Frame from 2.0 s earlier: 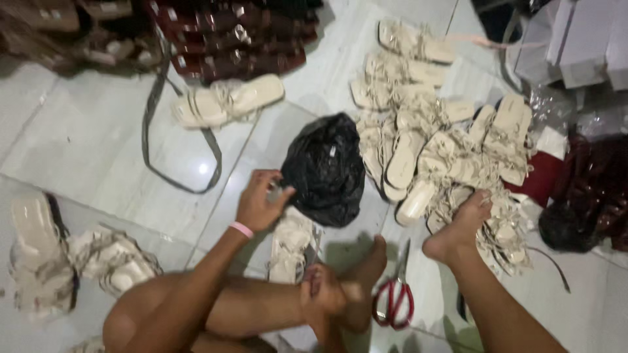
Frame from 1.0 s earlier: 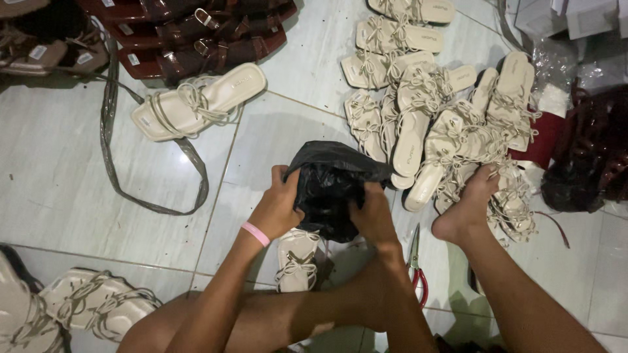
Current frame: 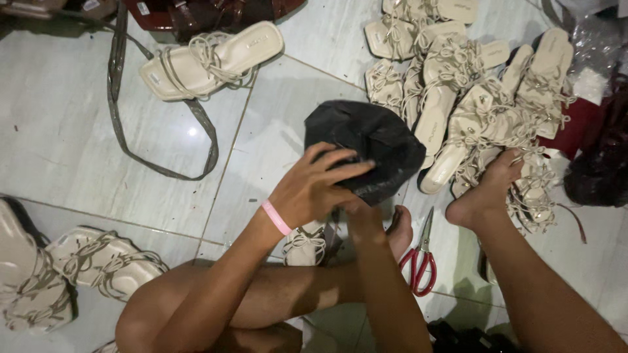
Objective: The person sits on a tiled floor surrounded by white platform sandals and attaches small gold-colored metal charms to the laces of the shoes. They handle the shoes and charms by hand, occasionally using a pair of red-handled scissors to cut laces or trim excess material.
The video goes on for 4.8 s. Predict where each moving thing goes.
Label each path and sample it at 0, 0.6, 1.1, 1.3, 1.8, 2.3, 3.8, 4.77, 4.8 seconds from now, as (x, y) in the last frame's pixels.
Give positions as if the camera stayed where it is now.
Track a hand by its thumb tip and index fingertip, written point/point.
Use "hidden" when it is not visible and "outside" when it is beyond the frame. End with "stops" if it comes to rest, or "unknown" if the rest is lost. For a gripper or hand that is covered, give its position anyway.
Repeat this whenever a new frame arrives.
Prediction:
black plastic bag: (367, 145) (371, 134) (374, 115) (361, 131) (357, 113) (373, 78) (366, 71) (409, 16) (415, 9)
left hand: (350, 202)/(360, 200) (331, 124)/(309, 121) (327, 137)/(285, 133) (319, 127)/(290, 123) (338, 141)/(322, 116) (330, 74)/(308, 42) (303, 19)/(303, 15) outside outside
right hand: (512, 139)/(522, 159) (522, 143)/(446, 128) (435, 129)/(417, 123) (415, 138)/(404, 128) (370, 159)/(377, 126) (410, 116)/(430, 101) (430, 93)/(418, 77) (505, 36)/(509, 21) (512, 25)/(518, 9)

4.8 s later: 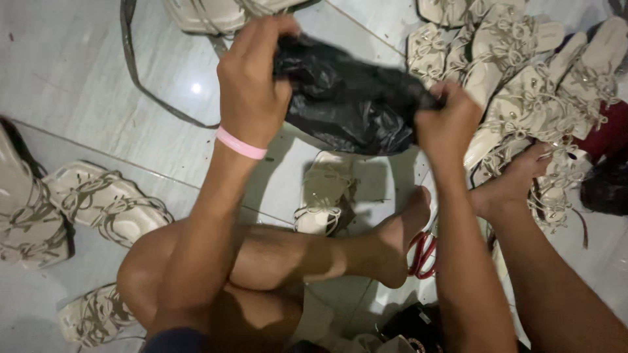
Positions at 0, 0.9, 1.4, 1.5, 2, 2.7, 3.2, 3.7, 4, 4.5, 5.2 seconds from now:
black plastic bag: (351, 98) (366, 100) (387, 133) (398, 106) (398, 86) (386, 96) (396, 114) (419, 128) outside (575, 151) (541, 76)
left hand: (268, 77)/(279, 33) (282, 60)/(259, 7) (334, 135)/(375, 100) (326, 109)/(355, 69) (340, 127)/(356, 60) (347, 121)/(354, 48) (330, 69)/(335, 54) (359, 99)/(354, 83) unknown
right hand: (429, 106)/(434, 96) (456, 156)/(452, 107) (424, 118)/(425, 111) (455, 124)/(440, 114) (460, 86)/(448, 88) (421, 141)/(420, 129) (466, 154)/(473, 134) (471, 147)/(472, 121) outside outside outside

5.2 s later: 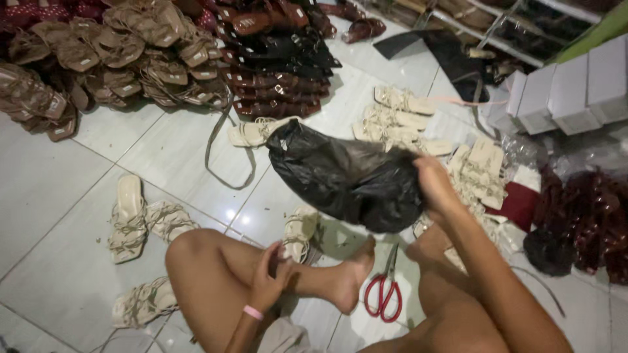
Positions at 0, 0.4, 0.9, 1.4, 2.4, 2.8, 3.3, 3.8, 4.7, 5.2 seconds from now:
black plastic bag: (348, 179) (342, 181) (291, 206) (199, 185) stops
cream lace-up sandal: (299, 233) (299, 233) (299, 233) (299, 233) (299, 233) (299, 233) (306, 243) (305, 246) (303, 242) (303, 239)
left hand: (294, 258)/(284, 236) (325, 208)/(320, 194) (250, 196)/(243, 178) (253, 199)/(242, 186) (296, 209)/(295, 208) (291, 208)/(287, 209) (300, 223)/(305, 225) (307, 228)/(307, 228) (305, 225)/(306, 226) (302, 222)/(301, 222)
right hand: (417, 165)/(403, 157) (422, 165)/(410, 151) (401, 210)/(391, 191) (420, 222)/(415, 213) (450, 266)/(432, 250) (424, 263)/(422, 251) (422, 280)/(418, 264) (397, 277)/(401, 268) (354, 255)/(359, 249) (360, 266)/(360, 254)

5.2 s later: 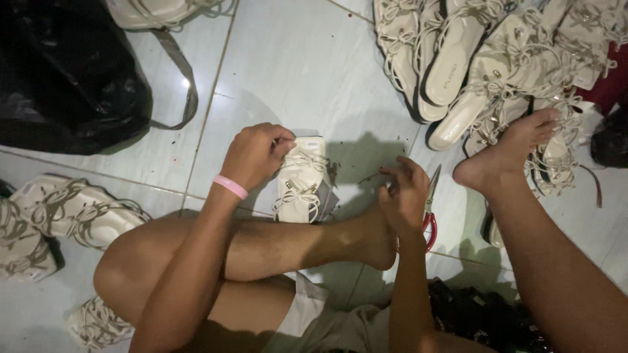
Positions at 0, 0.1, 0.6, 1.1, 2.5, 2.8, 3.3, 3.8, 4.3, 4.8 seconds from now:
cream lace-up sandal: (301, 181) (301, 181) (298, 180) (292, 182) (281, 184) (280, 182) (282, 179) (283, 181) (282, 178) (284, 173)
left hand: (291, 145)/(289, 142) (289, 144)/(288, 141) (284, 147)/(283, 142) (282, 150)/(280, 146) (280, 158)/(282, 158) (288, 155)/(289, 155) (288, 154)/(289, 151) (287, 153)/(286, 154) (292, 153)/(292, 153) (287, 149)/(287, 142)
right hand: (382, 187)/(383, 170) (373, 187)/(380, 169) (368, 176)/(370, 167) (326, 191)/(329, 184) (306, 158)/(307, 153) (298, 152)/(304, 145) (295, 151)/(302, 148) (296, 154)/(301, 153) stops

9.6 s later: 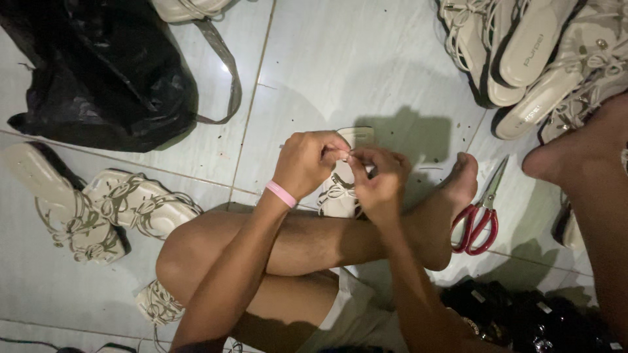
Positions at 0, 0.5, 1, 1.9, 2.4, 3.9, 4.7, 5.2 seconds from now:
cream lace-up sandal: (342, 176) (344, 176) (342, 177) (342, 175) (347, 181) (476, 181) (360, 148) (363, 156)
left hand: (342, 151)/(346, 149) (346, 152)/(345, 149) (342, 154)/(343, 152) (344, 150)/(343, 147) (360, 151)/(356, 143) (492, 117)/(440, 113) (356, 84)/(356, 92) (346, 111)/(345, 100)
right hand: (351, 158)/(357, 155) (355, 158)/(358, 153) (350, 159)/(354, 158) (349, 151)/(352, 146) (373, 157)/(382, 117) (541, 282)/(595, 255) (411, 195)/(430, 176) (482, 172)/(498, 156)

